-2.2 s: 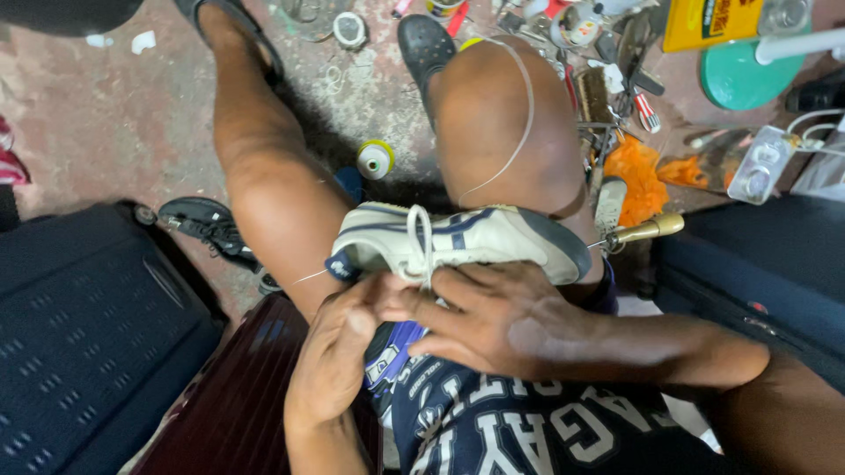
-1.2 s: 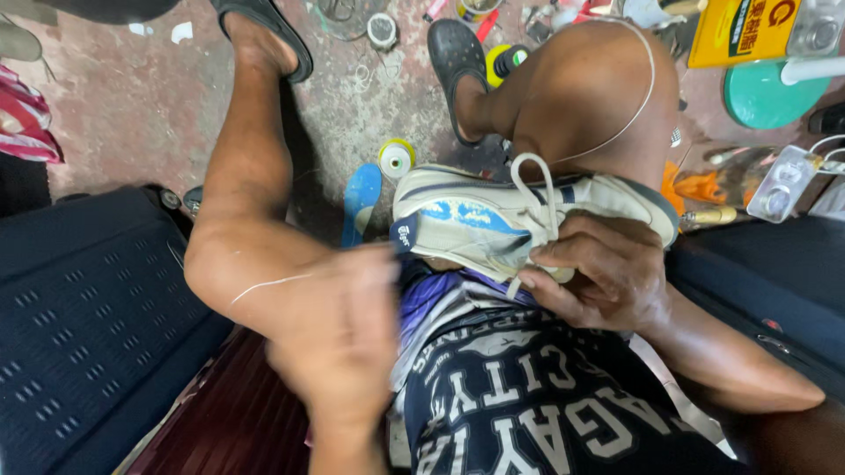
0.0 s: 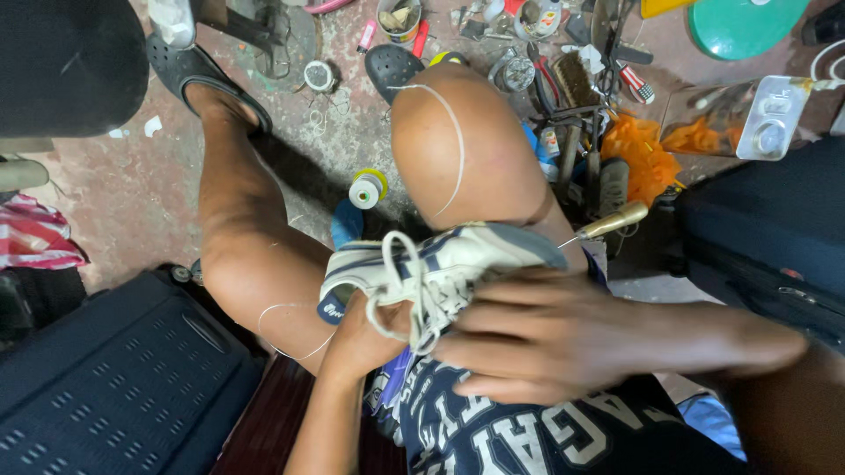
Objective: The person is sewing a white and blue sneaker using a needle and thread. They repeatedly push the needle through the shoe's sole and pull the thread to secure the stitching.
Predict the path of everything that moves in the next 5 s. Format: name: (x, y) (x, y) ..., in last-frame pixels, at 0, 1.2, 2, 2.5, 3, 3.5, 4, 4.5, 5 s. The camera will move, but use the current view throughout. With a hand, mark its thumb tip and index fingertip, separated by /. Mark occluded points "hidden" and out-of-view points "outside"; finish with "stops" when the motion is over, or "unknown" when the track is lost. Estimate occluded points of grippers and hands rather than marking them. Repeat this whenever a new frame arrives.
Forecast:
white and blue sneaker: (442, 274) (425, 291) (406, 283) (385, 290) (383, 290) (385, 292) (410, 273) stops
wooden-handled stitching awl: (607, 223) (536, 250) (531, 246) (510, 258) (509, 241) (569, 209) (592, 227) (564, 229) (571, 251)
white sewing thread: (461, 152) (423, 165) (416, 150) (377, 172) (374, 171) (503, 252) (500, 257) (503, 238) (510, 271)
left hand: (419, 299)/(422, 293) (409, 337)/(421, 313) (392, 320)/(400, 294) (371, 318)/(376, 291) (367, 319)/(371, 291) (362, 321)/(365, 295) (487, 324)/(467, 296) (514, 252)/(513, 245) (456, 253)/(447, 199)
right hand: (473, 379)/(457, 333) (567, 260)/(554, 253) (552, 261)/(537, 239) (513, 283)/(515, 250) (505, 277)/(535, 231) (537, 246)/(583, 208) (552, 259)/(601, 227) (537, 261)/(564, 225) (534, 286)/(542, 278)

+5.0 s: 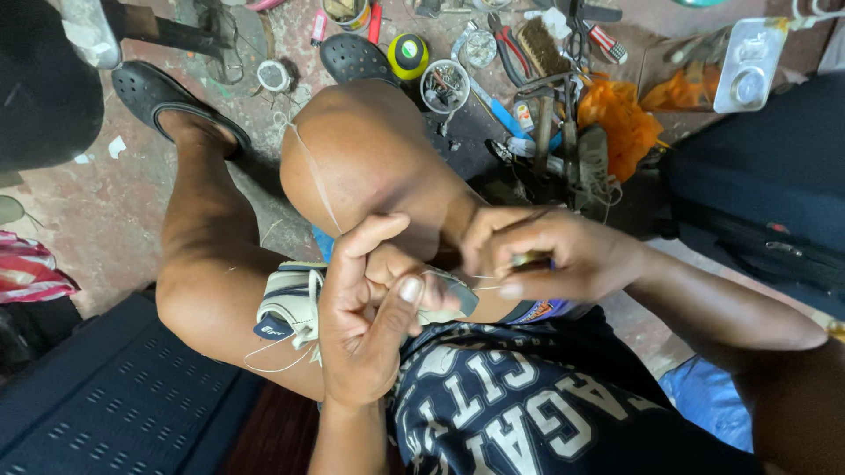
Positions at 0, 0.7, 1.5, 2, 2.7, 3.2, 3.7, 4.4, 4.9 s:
white and blue sneaker: (317, 301) (317, 301) (317, 301) (317, 301) (317, 301) (370, 317) (384, 326) (373, 322) (369, 318)
wooden-handled stitching awl: (531, 260) (695, 232) (533, 238) (617, 86) (539, 286) (513, 281) (548, 235) (519, 257) (511, 265)
white sewing thread: (478, 281) (564, 280) (495, 299) (505, 209) (491, 291) (501, 273) (538, 250) (523, 261) (261, 370)
left hand: (412, 276)/(397, 222) (491, 301)/(505, 224) (524, 307)/(457, 197) (524, 311)/(455, 195) (513, 305)/(463, 193) (271, 358)/(276, 347) (319, 374)/(271, 359) (308, 374)/(315, 365) (213, 390)/(219, 409)
right hand: (503, 295)/(512, 284) (660, 271)/(646, 285) (491, 272)/(477, 239) (581, 95)/(585, 76) (528, 314)/(499, 269) (503, 342)/(473, 263) (531, 270)/(514, 227) (492, 302)/(478, 250) (485, 301)/(473, 255)

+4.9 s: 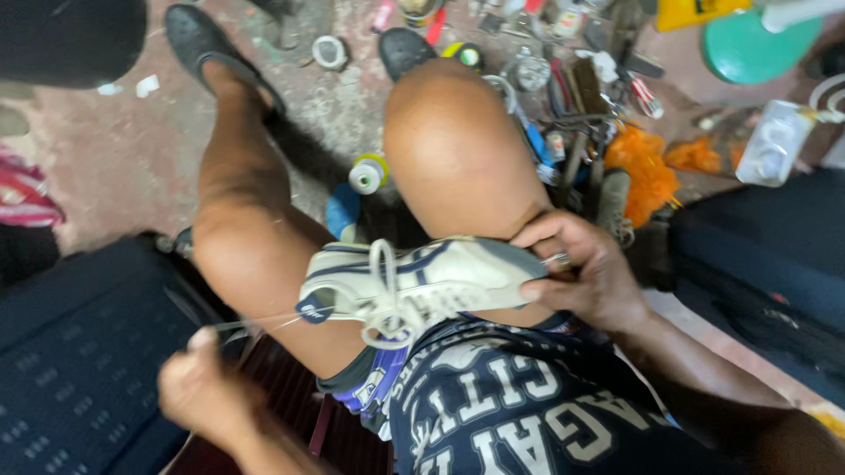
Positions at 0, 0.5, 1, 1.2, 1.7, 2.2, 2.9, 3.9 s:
white and blue sneaker: (422, 281) (424, 285) (427, 282) (425, 284) (428, 278) (422, 283) (423, 280) (443, 276)
wooden-handled stitching awl: (560, 261) (568, 250) (567, 249) (567, 248) (567, 250) (633, 267) (545, 252) (612, 251)
white sewing thread: (261, 322) (291, 322) (288, 325) (291, 325) (301, 322) (537, 248) (509, 259) (519, 205)
left hand: (207, 333)/(210, 355) (366, 329)/(364, 303) (373, 306)/(372, 298) (374, 321)/(370, 303) (378, 315)/(375, 310) (368, 307)/(373, 307) (367, 324)/(355, 305) (447, 312)/(438, 300)
right hand: (526, 291)/(522, 244) (543, 287)/(533, 238) (541, 295)/(532, 242) (543, 296)/(533, 243) (539, 293)/(530, 239) (598, 311)/(573, 210) (506, 309)/(496, 235) (561, 278)/(560, 251)

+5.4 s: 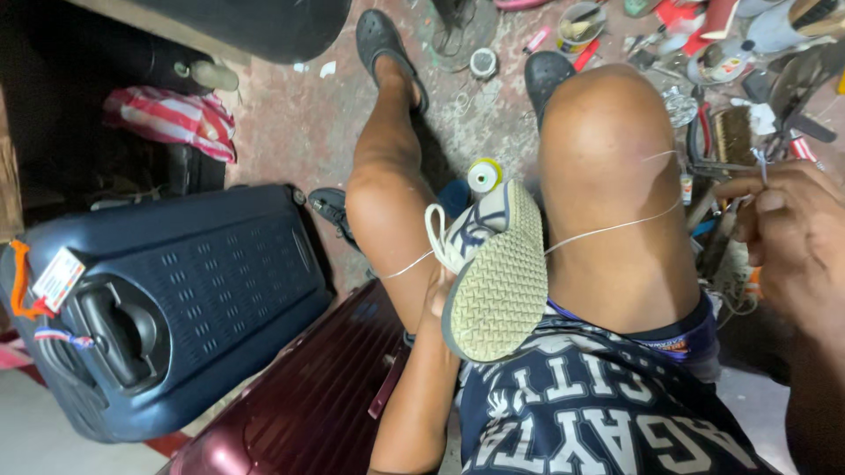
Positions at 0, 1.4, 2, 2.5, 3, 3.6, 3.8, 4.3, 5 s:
white and blue sneaker: (491, 270) (495, 236) (483, 245) (476, 250) (479, 240) (543, 229) (539, 232) (559, 233) (553, 240)
wooden-handled stitching awl: (763, 172) (591, 272) (606, 269) (612, 262) (659, 236) (738, 193) stops
white sewing thread: (614, 227) (614, 227) (614, 227) (614, 227) (614, 227) (614, 227) (614, 227) (383, 247) (392, 268)
left hand: (465, 304)/(485, 218) (526, 316)/(517, 241) (566, 306)/(538, 290) (548, 320)/(560, 299) (546, 301)/(534, 272) (428, 212)/(531, 216) (479, 280)/(514, 258) (359, 273)/(355, 263) (514, 271)/(512, 262)
right hand: (752, 205)/(717, 198) (629, 306)/(593, 277) (651, 318)/(614, 270) (643, 302)/(624, 272) (627, 275)/(616, 267) (498, 317)/(494, 277) (522, 292)/(531, 267) (561, 273)/(578, 261) (545, 291)/(560, 276)

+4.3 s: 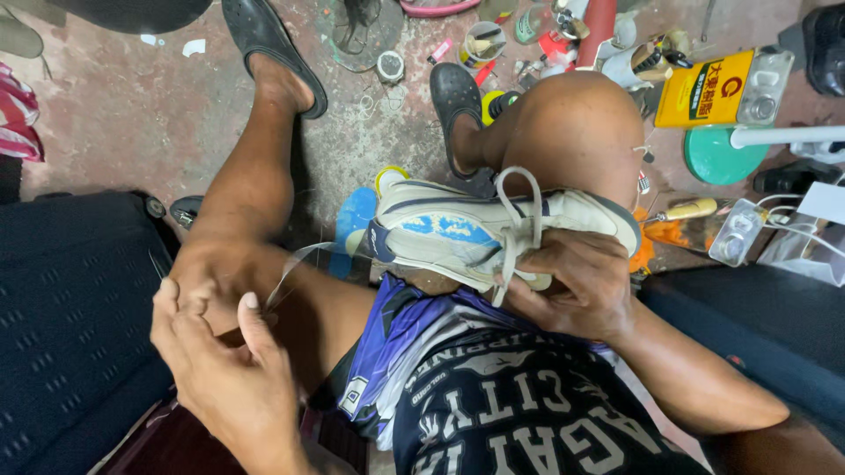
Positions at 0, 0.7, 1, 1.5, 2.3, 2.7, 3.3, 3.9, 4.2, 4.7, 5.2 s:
white and blue sneaker: (502, 235) (494, 244) (483, 250) (470, 252) (425, 273) (423, 279) (420, 276) (421, 273) (419, 281) (407, 285) (481, 242)
wooden-handled stitching awl: (681, 211) (681, 211) (681, 211) (681, 211) (585, 231) (577, 228) hidden hidden hidden (600, 225) (640, 231)
white sewing thread: (298, 259) (320, 278) (343, 266) (586, 157) (481, 155) (479, 162) (481, 160) (475, 156) (468, 165) (478, 163) (576, 242)
left hand: (274, 296)/(267, 284) (460, 277)/(457, 268) (433, 315)/(435, 308) (450, 284)/(449, 277) (412, 297)/(416, 286) (412, 301)/(422, 288) (411, 297)/(421, 286) (411, 293)/(420, 277) (408, 308)/(415, 280) (385, 319)/(391, 290) (424, 274)/(419, 246)
right hand: (505, 276)/(524, 263) (492, 296)/(509, 280) (493, 302)/(506, 285) (478, 319)/(482, 302) (617, 253)/(590, 236) (625, 262)/(567, 225) (605, 276)/(576, 240) (598, 253)/(576, 227) (601, 261)/(580, 235) (590, 245)/(639, 224) (613, 257)/(670, 237)

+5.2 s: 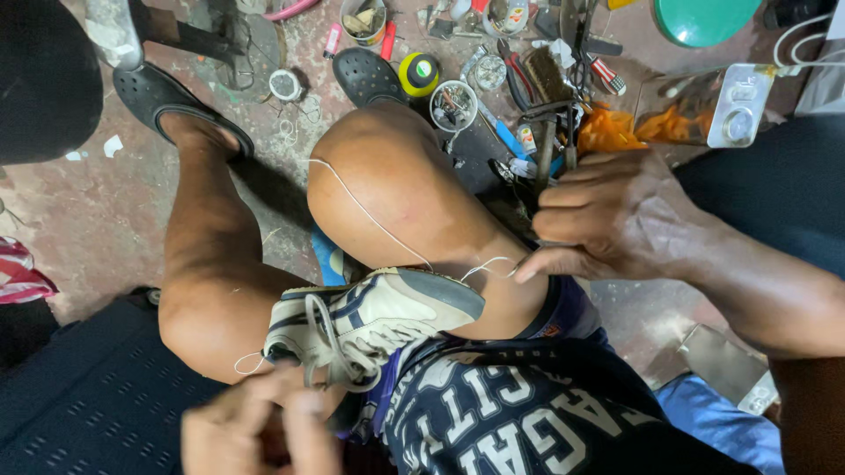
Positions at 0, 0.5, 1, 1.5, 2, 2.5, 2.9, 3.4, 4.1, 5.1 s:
white and blue sneaker: (375, 314) (347, 323) (381, 326) (377, 341) (374, 321) stops
wooden-handled stitching awl: (531, 253) (515, 274) (500, 294) (543, 288) (605, 279) (621, 233) (650, 217) (656, 232) (641, 186) hidden
white sewing thread: (486, 265) (356, 208) (384, 341) (360, 363) (463, 272) (528, 277) (519, 259) (523, 269) (534, 238) (489, 286)
left hand: (318, 378)/(302, 356) (450, 295)/(446, 282) (333, 359)/(323, 325) (296, 387)/(285, 353) (423, 328)/(436, 293) (489, 354)/(507, 262) (472, 334)/(440, 263) (467, 323)/(467, 263) (469, 301)/(497, 274) (529, 307)/(479, 212)
right hand: (522, 278)/(581, 233) (502, 320)/(488, 272) (473, 348)/(448, 308) (440, 335)/(424, 319) (604, 318)/(596, 329) (569, 276)/(564, 281) (602, 265)/(595, 269) (610, 274)/(602, 280) (596, 220)/(593, 223) (496, 246)/(499, 239)

